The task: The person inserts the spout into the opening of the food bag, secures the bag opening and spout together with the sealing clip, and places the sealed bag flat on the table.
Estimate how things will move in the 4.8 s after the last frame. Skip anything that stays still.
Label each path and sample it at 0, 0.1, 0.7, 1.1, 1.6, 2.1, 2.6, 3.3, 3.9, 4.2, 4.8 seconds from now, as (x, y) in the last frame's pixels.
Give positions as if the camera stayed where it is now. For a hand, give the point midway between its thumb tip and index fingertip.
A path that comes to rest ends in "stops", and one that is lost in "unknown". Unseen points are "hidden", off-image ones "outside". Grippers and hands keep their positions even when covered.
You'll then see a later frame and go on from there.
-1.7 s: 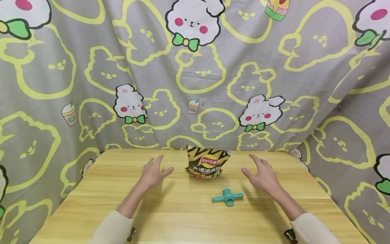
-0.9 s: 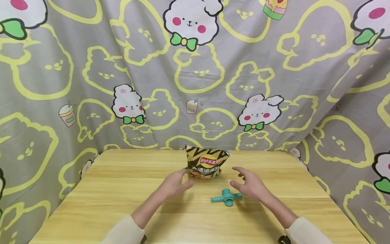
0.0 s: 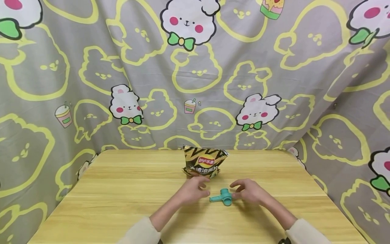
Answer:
teal capped spout: (226, 197) (226, 197) (223, 198) (220, 198) (216, 190) stops
teal sealing clip: (224, 197) (224, 197) (222, 197) (218, 198) (216, 190) stops
left hand: (211, 189) (211, 189) (211, 191) (210, 192) (208, 191) (206, 188) stops
right hand: (232, 193) (232, 194) (232, 199) (229, 197) (226, 190) (220, 188) (213, 187) stops

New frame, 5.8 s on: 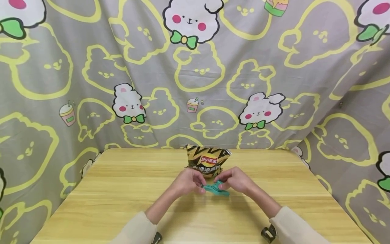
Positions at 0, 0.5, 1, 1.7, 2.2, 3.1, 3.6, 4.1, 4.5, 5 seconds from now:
teal capped spout: (217, 187) (217, 186) (219, 186) (222, 189) (222, 187) (224, 183) (225, 182) (233, 164) (236, 151) (232, 149)
teal sealing clip: (216, 190) (214, 191) (215, 194) (213, 197) stops
left hand: (205, 191) (205, 192) (203, 196) (200, 197) (205, 185) (216, 145) (213, 149) stops
right hand: (218, 186) (218, 186) (220, 184) (222, 185) (222, 184) (223, 181) (225, 179) (233, 162) (238, 148) (233, 147)

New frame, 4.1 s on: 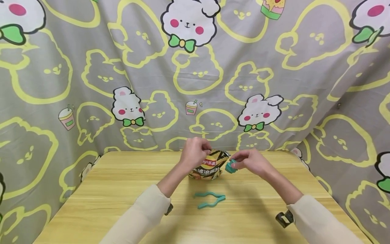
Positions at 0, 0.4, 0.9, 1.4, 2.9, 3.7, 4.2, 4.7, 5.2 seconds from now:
teal capped spout: (232, 166) (235, 153) (230, 150) stops
right hand: (231, 164) (236, 150) (232, 149) (231, 150) (228, 154) (228, 154) (228, 154) (230, 153) (232, 155)

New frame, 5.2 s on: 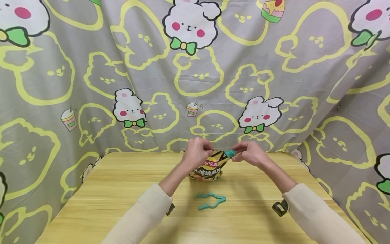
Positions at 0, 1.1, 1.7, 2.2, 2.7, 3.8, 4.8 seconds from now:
teal sealing clip: (212, 200) (212, 200) (211, 200) (211, 202) (219, 196) (242, 166) (228, 156)
right hand: (233, 156) (224, 189) (220, 204) (221, 207) (229, 200) (252, 174) (237, 166)

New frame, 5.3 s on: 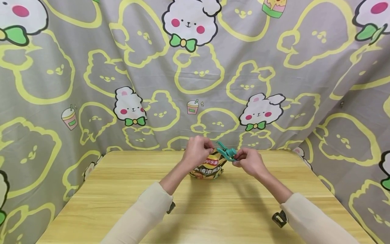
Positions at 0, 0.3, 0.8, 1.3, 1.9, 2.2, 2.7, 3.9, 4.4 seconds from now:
left hand: (215, 151) (214, 151) (214, 151) (214, 151) (214, 151) (215, 150) (224, 152) stops
right hand: (235, 162) (235, 160) (233, 159) (233, 158) (233, 159) (233, 160) (233, 160) (227, 159) (225, 157)

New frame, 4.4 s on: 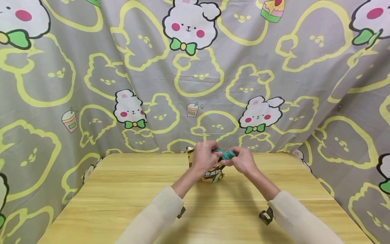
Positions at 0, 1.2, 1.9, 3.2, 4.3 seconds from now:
left hand: (222, 153) (220, 149) (187, 141) (192, 172) (194, 173)
right hand: (224, 159) (228, 160) (239, 169) (221, 173) (223, 175)

